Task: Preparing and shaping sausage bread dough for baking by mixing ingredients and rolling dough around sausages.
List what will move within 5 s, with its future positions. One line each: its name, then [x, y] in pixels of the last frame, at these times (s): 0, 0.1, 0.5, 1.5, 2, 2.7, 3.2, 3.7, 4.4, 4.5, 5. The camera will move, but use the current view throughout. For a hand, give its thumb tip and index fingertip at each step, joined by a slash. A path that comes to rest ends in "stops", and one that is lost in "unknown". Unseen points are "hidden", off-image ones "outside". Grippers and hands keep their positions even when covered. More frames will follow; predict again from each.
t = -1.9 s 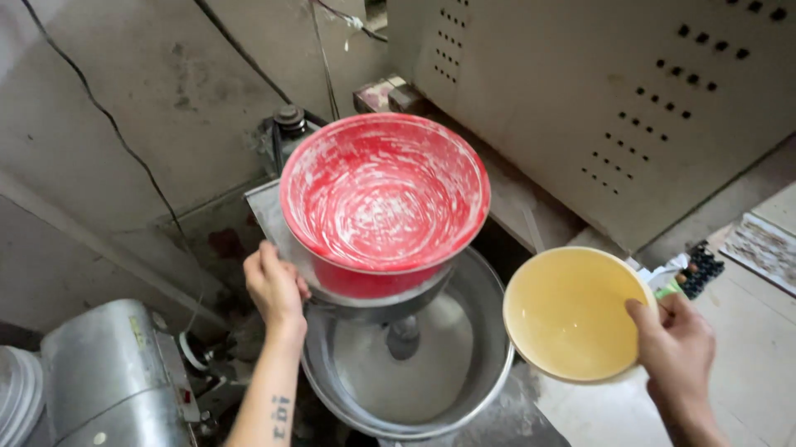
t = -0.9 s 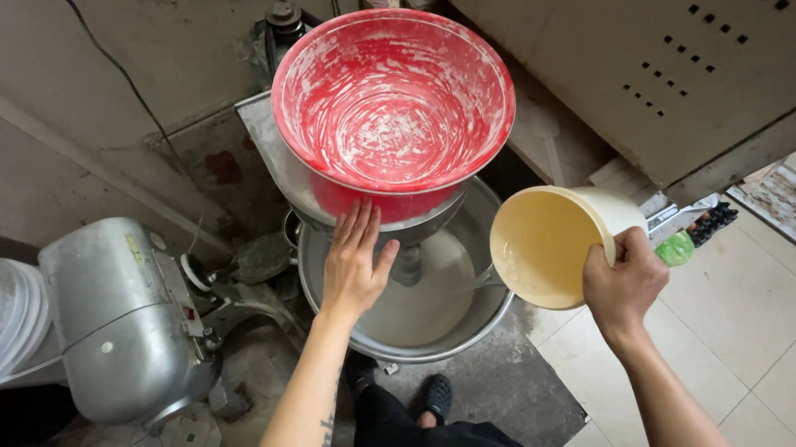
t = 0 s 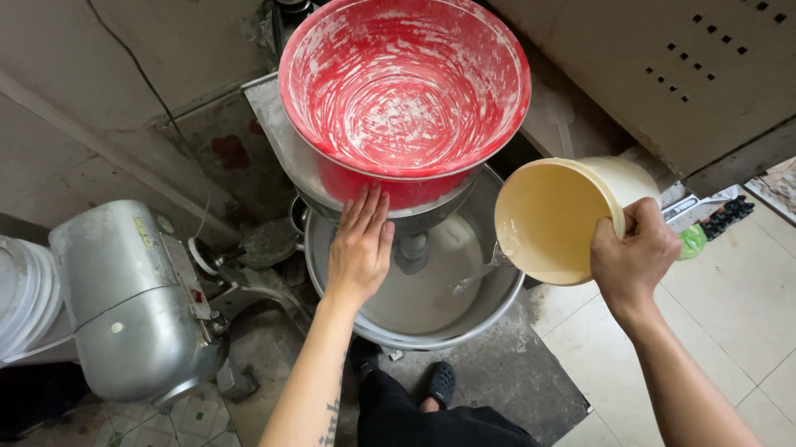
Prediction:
cream plastic bucket: [572, 220] [572, 217] [571, 213] [571, 205] [572, 200] [564, 191] [553, 184] [562, 184] [581, 187] stops
right hand: [615, 218]/[620, 231] [616, 215]/[620, 230] [615, 212]/[620, 225] [616, 202]/[619, 215] [615, 199]/[620, 212] [608, 189]/[611, 200] [595, 184]/[599, 192] [606, 185]/[609, 194] [625, 189]/[629, 201] stops

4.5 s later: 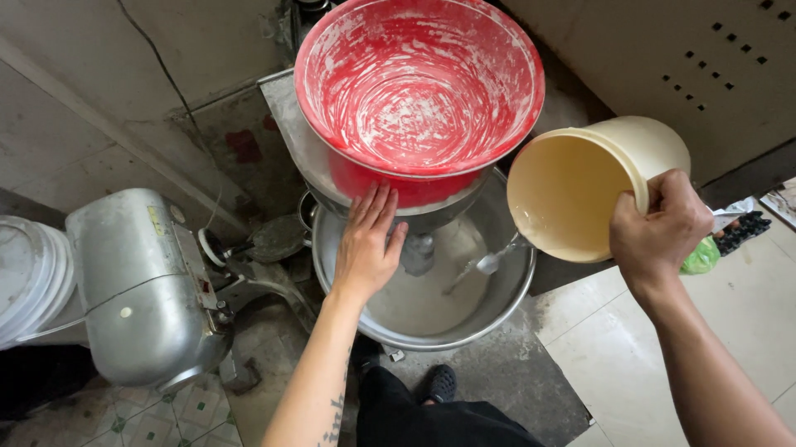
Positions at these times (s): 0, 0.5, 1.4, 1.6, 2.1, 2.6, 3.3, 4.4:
cream plastic bucket: [596, 189] [597, 189] [598, 195] [597, 198] [591, 194] [581, 185] [565, 174] [562, 162]
left hand: [404, 226]/[395, 192] [404, 227]/[395, 192] [408, 229]/[395, 192] [408, 230]/[395, 193] [408, 234]/[391, 200] [462, 218]/[466, 192] [412, 195]/[407, 167] [410, 196]/[404, 177]
right hand: [640, 191]/[643, 204] [643, 191]/[646, 204] [645, 201]/[649, 212] [644, 204]/[651, 218] [636, 195]/[640, 207] [629, 183]/[634, 199] [599, 178]/[602, 192] [594, 168]/[595, 183]

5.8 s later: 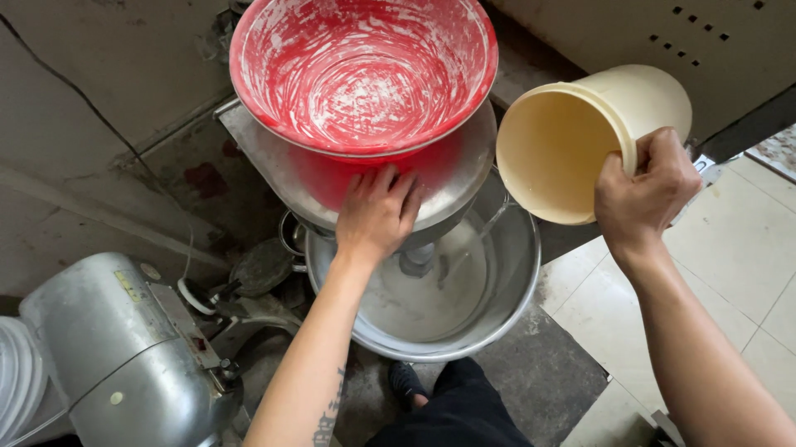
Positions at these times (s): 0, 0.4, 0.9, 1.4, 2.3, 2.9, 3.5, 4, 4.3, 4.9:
cream plastic bucket: [591, 144] [593, 145] [598, 152] [610, 148] [602, 168] [609, 198] [613, 215] [597, 188] [593, 148] [593, 120]
right hand: [630, 148]/[632, 165] [632, 150]/[634, 168] [637, 158]/[642, 176] [652, 153]/[656, 174] [646, 178]/[653, 200] [658, 222]/[671, 241] [661, 240]/[679, 270] [648, 205]/[662, 237] [636, 160]/[645, 185] [631, 135]/[638, 154]

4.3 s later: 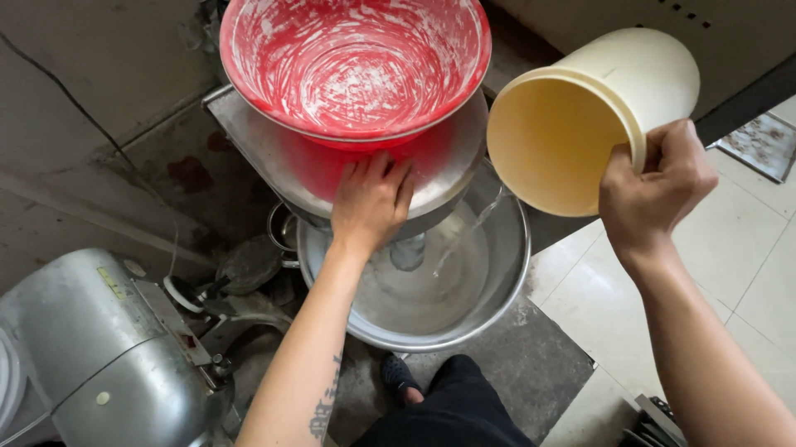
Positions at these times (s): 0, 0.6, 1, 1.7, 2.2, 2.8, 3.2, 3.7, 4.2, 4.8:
cream plastic bucket: [590, 123] [588, 96] [589, 94] [589, 88] [599, 90] [598, 88] [596, 86] [598, 90] [620, 110] [648, 117]
right hand: [630, 134]/[639, 156] [624, 110]/[632, 127] [625, 105]/[631, 122] [623, 103]/[630, 119] [630, 106]/[640, 124] [631, 104]/[640, 126] [628, 107]/[637, 128] [628, 113]/[639, 132] [655, 137]/[668, 159] [677, 142]/[690, 171]

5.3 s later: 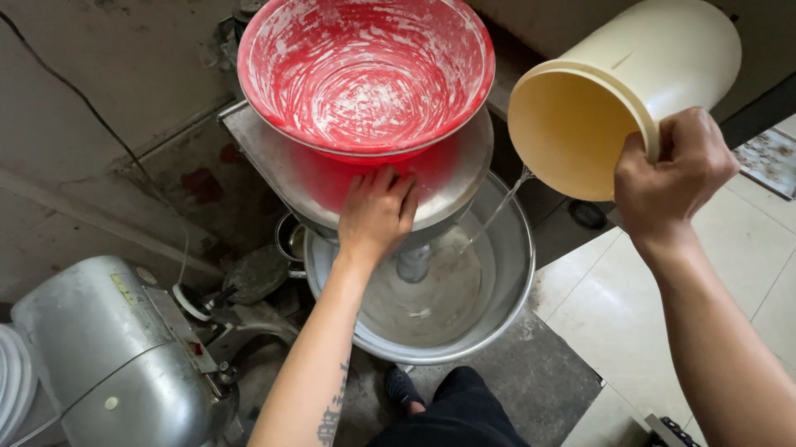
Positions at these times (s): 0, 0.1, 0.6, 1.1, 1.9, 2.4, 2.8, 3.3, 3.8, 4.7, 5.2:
cream plastic bucket: [619, 98] [616, 95] [611, 87] [622, 83] [629, 73] [631, 106] [646, 204] outside outside hidden hidden
left hand: [414, 193]/[412, 180] [413, 191]/[411, 180] [412, 191]/[411, 177] [414, 192]/[412, 176] [415, 191]/[412, 177] [423, 193]/[420, 179] [464, 197]/[455, 183] outside outside outside [335, 138]/[331, 149]
right hand: [646, 128]/[658, 150] [642, 128]/[654, 147] [633, 115]/[644, 138] [643, 119]/[657, 151] [673, 137]/[685, 182] [671, 172]/[683, 205] outside outside outside outside outside

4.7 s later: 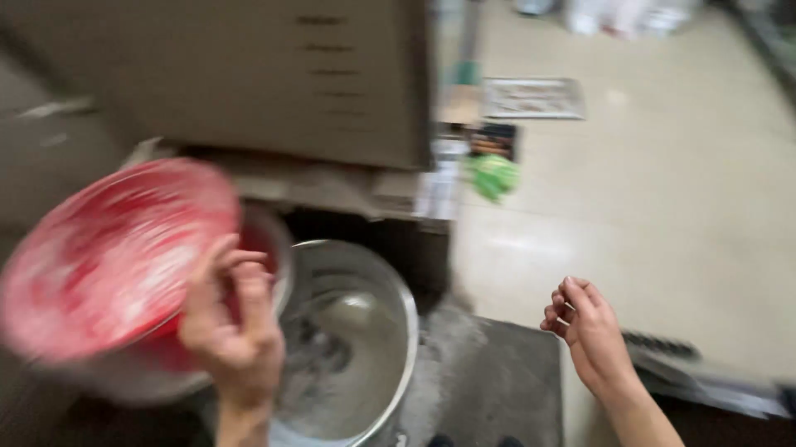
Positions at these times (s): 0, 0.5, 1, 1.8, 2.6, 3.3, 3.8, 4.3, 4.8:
left hand: [250, 279]/[235, 247] [28, 377]/[49, 376] [744, 235]/[741, 204] outside outside unknown
right hand: [573, 285]/[563, 295] [421, 288]/[420, 300] [680, 204]/[625, 207] unknown

